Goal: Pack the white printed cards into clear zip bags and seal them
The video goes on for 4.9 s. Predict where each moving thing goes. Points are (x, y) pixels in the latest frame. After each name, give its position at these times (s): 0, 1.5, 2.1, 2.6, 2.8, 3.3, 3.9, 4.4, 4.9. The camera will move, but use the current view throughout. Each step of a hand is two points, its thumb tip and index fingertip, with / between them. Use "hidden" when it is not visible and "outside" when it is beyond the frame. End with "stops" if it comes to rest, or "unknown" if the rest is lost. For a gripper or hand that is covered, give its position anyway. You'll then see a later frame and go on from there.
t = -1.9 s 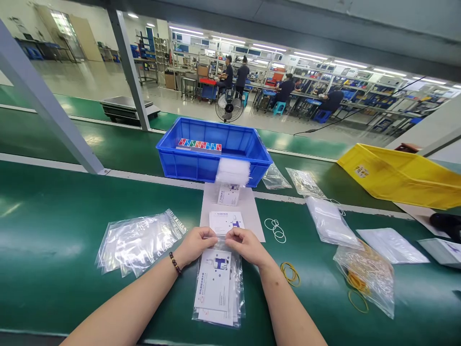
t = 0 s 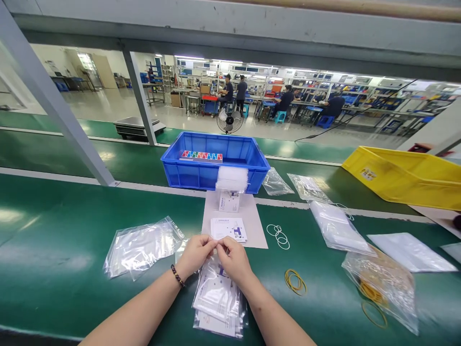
white printed card: (228, 229) (239, 223) (210, 294) (212, 287) (212, 287) (216, 292) stops
clear zip bag: (202, 269) (200, 297) (211, 289) (212, 282) (212, 282) (216, 289) stops
clear zip bag: hidden hidden hidden hidden hidden (137, 246) (193, 272) (197, 271) (208, 274)
left hand: (217, 240)/(211, 253) (213, 257)/(211, 262) (219, 250)/(218, 251) (217, 246)/(212, 250) (217, 248)/(214, 251) (188, 230)/(187, 233) (206, 254)/(207, 251) (212, 239)/(209, 249) (212, 240)/(208, 249)
right hand: (219, 245)/(216, 253) (251, 221)/(255, 213) (224, 259)/(226, 263) (225, 249)/(227, 253) (223, 247)/(225, 252) (228, 241)/(227, 240) (216, 242)/(212, 237) (217, 249)/(209, 245) (214, 252)/(208, 246)

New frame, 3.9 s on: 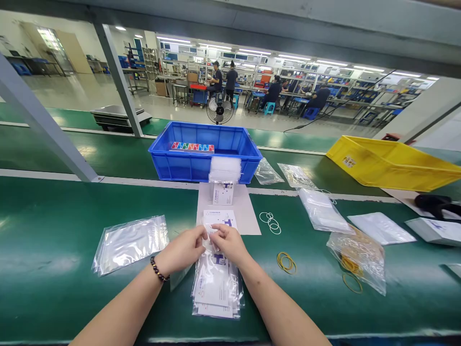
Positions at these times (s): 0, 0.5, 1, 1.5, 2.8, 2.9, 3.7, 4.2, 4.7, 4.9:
white printed card: (219, 218) (219, 218) (219, 218) (219, 218) (221, 219) (220, 219) (225, 215) (219, 220) (229, 213) (224, 229)
clear zip bag: (190, 262) (194, 261) (205, 263) (199, 257) (209, 285) (211, 288) (210, 274) (206, 279) (211, 283) (209, 285)
left hand: (202, 244)/(203, 241) (208, 229)/(205, 239) (208, 230)/(204, 240) (215, 239)/(204, 251) (212, 255)/(206, 261) (212, 254)/(207, 261) (213, 241)/(212, 250) (209, 228)/(203, 243) (211, 252)/(211, 255) (212, 248)/(211, 253)
right hand: (212, 232)/(207, 227) (213, 239)/(205, 236) (211, 242)/(204, 236) (212, 236)/(212, 238) (231, 221)/(237, 212) (234, 219)/(239, 210) (241, 211)/(242, 208) (233, 216)/(235, 215) (244, 209)/(247, 210) (235, 217)/(237, 214)

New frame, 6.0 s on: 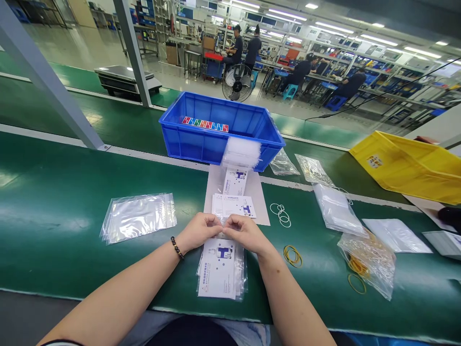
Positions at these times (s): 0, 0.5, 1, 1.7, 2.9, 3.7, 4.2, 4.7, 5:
white printed card: (238, 207) (238, 207) (238, 207) (238, 207) (238, 207) (245, 199) (223, 268) (225, 262) (225, 263)
clear zip bag: hidden (139, 216) (143, 214) (186, 230) (217, 257) (223, 262) (223, 261) stops
left hand: (223, 228)/(220, 232) (206, 211)/(208, 215) (163, 216)/(156, 223) (222, 213)/(218, 225) (219, 226)/(218, 227) (222, 235)/(221, 240) (225, 225)/(223, 228) (222, 224)/(217, 228) (224, 225)/(221, 229)
right hand: (225, 229)/(227, 232) (229, 223)/(231, 222) (218, 225)/(218, 229) (225, 223)/(217, 214) (230, 229)/(233, 236) (259, 200)/(265, 195) (233, 232)/(235, 237) (233, 226)/(234, 228) (231, 225)/(235, 229)

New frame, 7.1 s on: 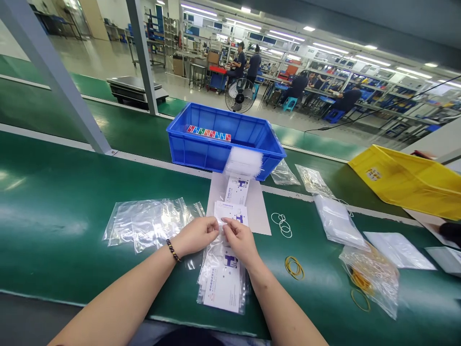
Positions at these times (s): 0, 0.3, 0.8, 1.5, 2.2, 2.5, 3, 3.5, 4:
white printed card: (232, 213) (232, 213) (232, 213) (232, 213) (235, 211) (249, 204) (222, 275) (224, 270) (224, 276)
clear zip bag: (202, 252) (207, 256) (210, 259) (212, 272) (206, 279) (217, 270) (222, 269) (224, 264) (223, 270)
left hand: (218, 230)/(215, 233) (221, 221)/(215, 233) (222, 227)/(213, 237) (219, 232)/(219, 233) (220, 228)/(220, 223) (218, 238)/(217, 240) (227, 233)/(225, 237) (223, 232)/(219, 236) (225, 235)/(223, 240)
right hand: (224, 225)/(219, 220) (223, 230)/(217, 223) (228, 225)/(228, 237) (228, 234)/(226, 241) (247, 215)/(251, 217) (264, 208)/(268, 208) (235, 238)/(236, 244) (234, 232)/(236, 235) (228, 235)/(231, 241)

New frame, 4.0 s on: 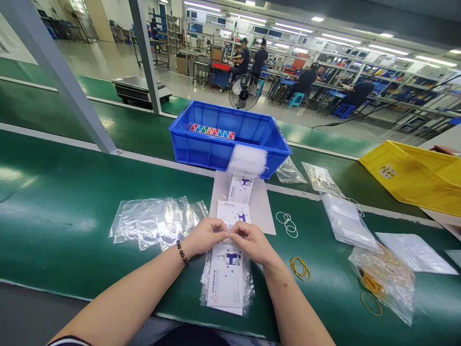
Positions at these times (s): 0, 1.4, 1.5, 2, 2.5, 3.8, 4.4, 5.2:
white printed card: (233, 212) (233, 212) (233, 212) (233, 212) (233, 212) (236, 207) (228, 269) (229, 270)
clear zip bag: hidden (217, 256) (217, 256) (217, 259) (220, 260) (221, 275) (227, 264) (228, 264)
left hand: (228, 234)/(226, 239) (224, 220)/(219, 232) (225, 222)/(218, 234) (224, 228)/(214, 235) (218, 217)/(220, 219) (223, 218)/(216, 228) (230, 231)/(228, 237) (228, 229)/(224, 233)
right hand: (231, 234)/(233, 240) (226, 230)/(221, 225) (228, 228)/(225, 231) (232, 222)/(230, 233) (228, 229)/(221, 232) (251, 211)/(252, 206) (239, 233)/(240, 240) (236, 233)/(237, 235)

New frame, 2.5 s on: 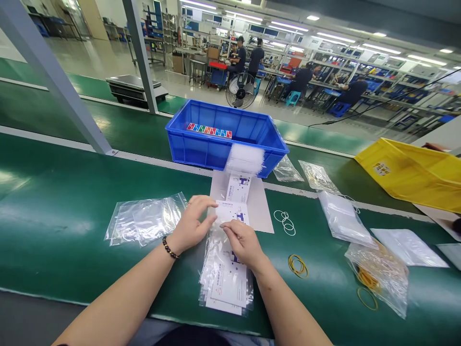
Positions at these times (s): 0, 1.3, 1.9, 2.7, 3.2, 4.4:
white printed card: (232, 212) (234, 206) (226, 268) (227, 270) (227, 266) (231, 272)
clear zip bag: (218, 259) (220, 275) (226, 263) (227, 264) (226, 262) (231, 262)
left hand: (216, 217)/(218, 219) (221, 217)/(215, 227) (228, 231)/(226, 236) (227, 229)/(223, 233) (221, 225)/(219, 230) (183, 217)/(187, 211)
right hand: (226, 228)/(219, 232) (249, 210)/(250, 205) (237, 232)/(238, 239) (234, 232)/(236, 234) (237, 230)/(238, 232) (237, 222)/(236, 225)

